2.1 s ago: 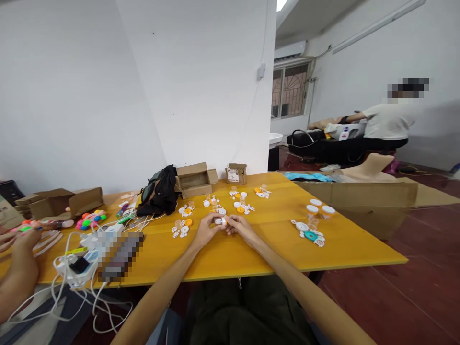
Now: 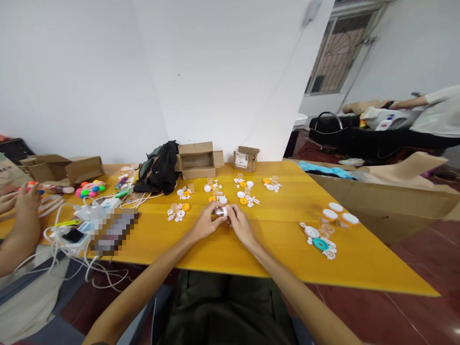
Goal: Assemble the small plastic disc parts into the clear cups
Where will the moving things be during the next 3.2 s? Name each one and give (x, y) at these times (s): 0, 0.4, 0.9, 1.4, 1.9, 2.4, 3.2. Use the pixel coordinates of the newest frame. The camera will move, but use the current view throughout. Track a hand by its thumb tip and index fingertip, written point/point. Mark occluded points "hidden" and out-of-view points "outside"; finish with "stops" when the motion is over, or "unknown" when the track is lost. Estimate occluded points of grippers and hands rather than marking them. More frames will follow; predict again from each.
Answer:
left hand: (226, 217)/(226, 211) (226, 218)/(227, 214) (231, 221)/(230, 219) (230, 221)/(228, 221) (230, 219)/(227, 219) (227, 214)/(225, 213) (228, 219)/(227, 215)
right hand: (225, 206)/(224, 214) (224, 210)/(223, 215) (229, 207)/(234, 218) (228, 208)/(232, 218) (228, 207)/(231, 217) (225, 209)/(225, 215) (226, 211)/(226, 217)

